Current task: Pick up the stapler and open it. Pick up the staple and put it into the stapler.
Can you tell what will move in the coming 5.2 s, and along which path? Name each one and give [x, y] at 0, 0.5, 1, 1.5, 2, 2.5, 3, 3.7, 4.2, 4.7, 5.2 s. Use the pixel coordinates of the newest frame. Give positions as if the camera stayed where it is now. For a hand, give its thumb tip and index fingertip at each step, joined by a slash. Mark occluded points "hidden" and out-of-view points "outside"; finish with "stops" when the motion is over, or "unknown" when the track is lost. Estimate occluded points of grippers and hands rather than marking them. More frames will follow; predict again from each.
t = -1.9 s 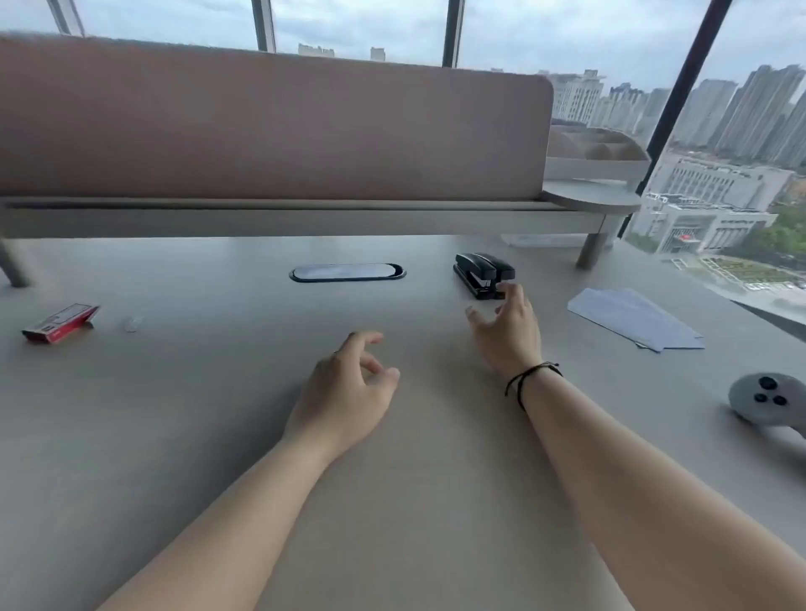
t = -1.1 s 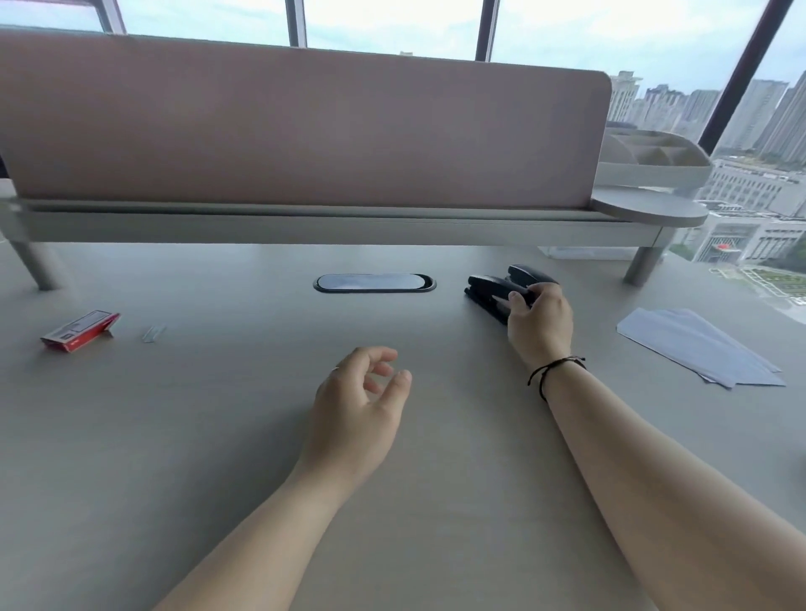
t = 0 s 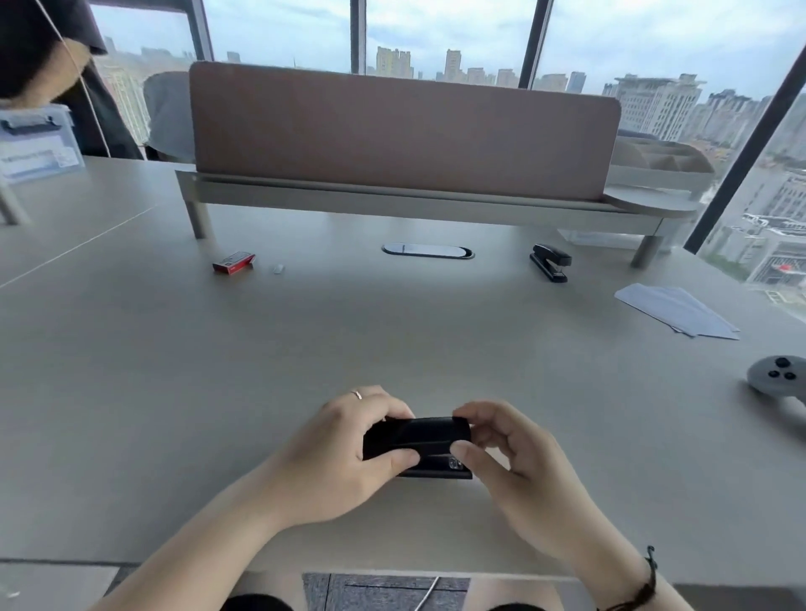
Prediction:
black stapler: [418, 447] [428, 450] [391, 453] [360, 451] [362, 453] [391, 469] stops
silver strip of staples: [278, 267] [278, 267] [278, 267] [278, 267] [278, 267] [278, 267] [278, 267] [279, 269] [376, 316] [429, 387] [412, 439]
left hand: [415, 454]/[418, 430] [456, 466]/[458, 429] [359, 395]/[362, 371] [274, 459]/[272, 429] [268, 470]/[273, 429] [265, 308]/[265, 319] [247, 283]/[248, 286] [262, 287]/[253, 270] [372, 332]/[359, 308] [418, 402]/[417, 398] [411, 442]/[408, 434]
right hand: [456, 448]/[454, 416] [439, 487]/[440, 435] [447, 479]/[452, 439] [447, 480]/[447, 441] [449, 482]/[445, 441] [337, 343]/[347, 326] [276, 277]/[296, 265] [277, 263]/[279, 277] [385, 297]/[364, 327] [449, 386]/[434, 373] [424, 450]/[417, 433]

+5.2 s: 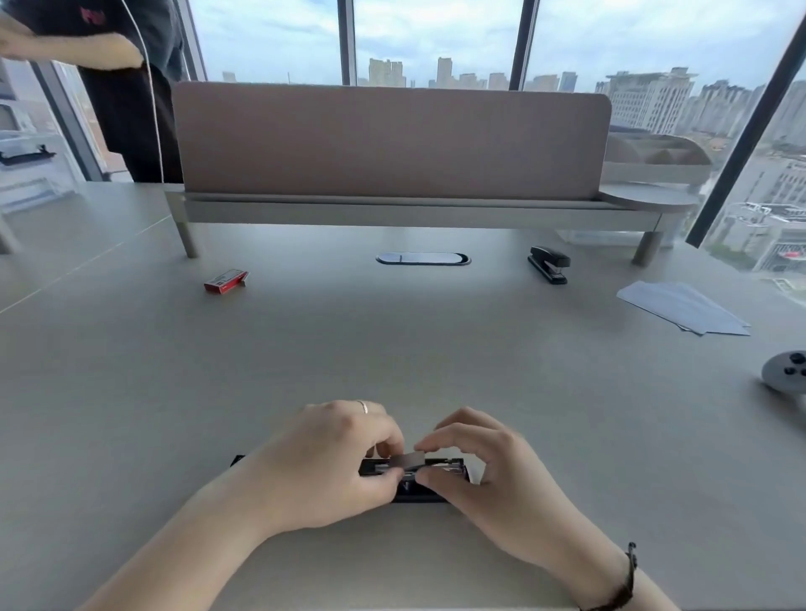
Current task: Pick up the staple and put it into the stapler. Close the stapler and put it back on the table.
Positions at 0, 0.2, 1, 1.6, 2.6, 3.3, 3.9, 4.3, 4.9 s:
black stapler: [401, 484] [401, 484] [394, 482] [404, 483] [365, 479] [386, 468] [414, 460] [409, 464] [410, 467]
silver strip of staples: [407, 461] [407, 461] [405, 467] [429, 467] hidden hidden hidden hidden hidden
left hand: [405, 466]/[403, 456] [404, 467]/[399, 457] [398, 475]/[398, 460] [400, 484]/[424, 466] [296, 502]/[307, 467] [359, 453]/[368, 403] [415, 475]/[431, 443] [412, 481]/[410, 454] [413, 482]/[414, 455]
right hand: [420, 473]/[413, 454] [418, 472]/[414, 461] [418, 480]/[415, 464] [423, 487]/[426, 464] [422, 488]/[429, 470] [419, 488]/[427, 475] [420, 488]/[432, 467] [439, 472]/[445, 445] [445, 480]/[446, 453]

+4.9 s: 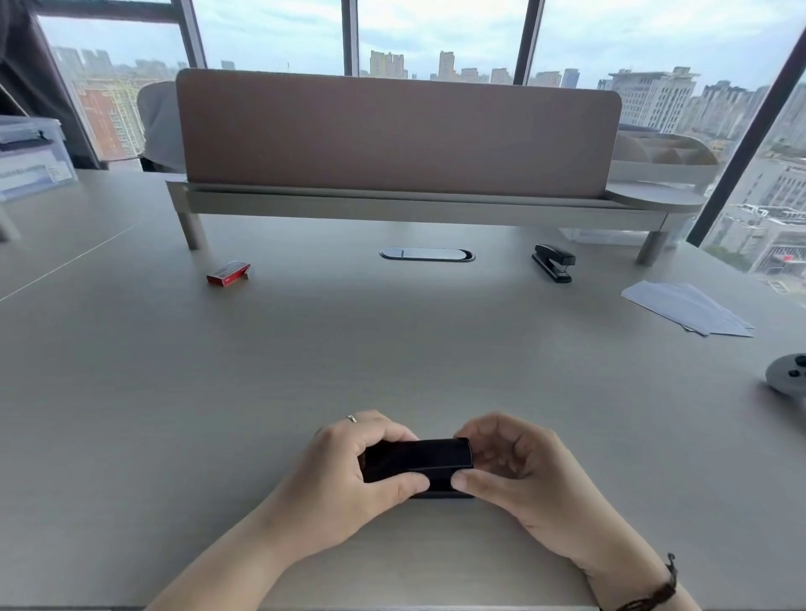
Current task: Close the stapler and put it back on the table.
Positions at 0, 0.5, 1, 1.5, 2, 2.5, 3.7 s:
black stapler: [417, 464] [412, 459] [439, 442] [474, 366] [511, 289] [525, 258] [519, 259]
left hand: [422, 479]/[423, 452] [379, 459]/[393, 421] [439, 478]/[424, 392] [469, 406]/[460, 331] [513, 316]/[497, 270] [525, 275]/[512, 242] [444, 389]/[454, 370]
right hand: [454, 478]/[455, 451] [431, 522]/[440, 455] [430, 516]/[429, 426] [480, 412]/[476, 352] [523, 321]/[516, 295] [531, 282]/[529, 272] [479, 356]/[474, 336]

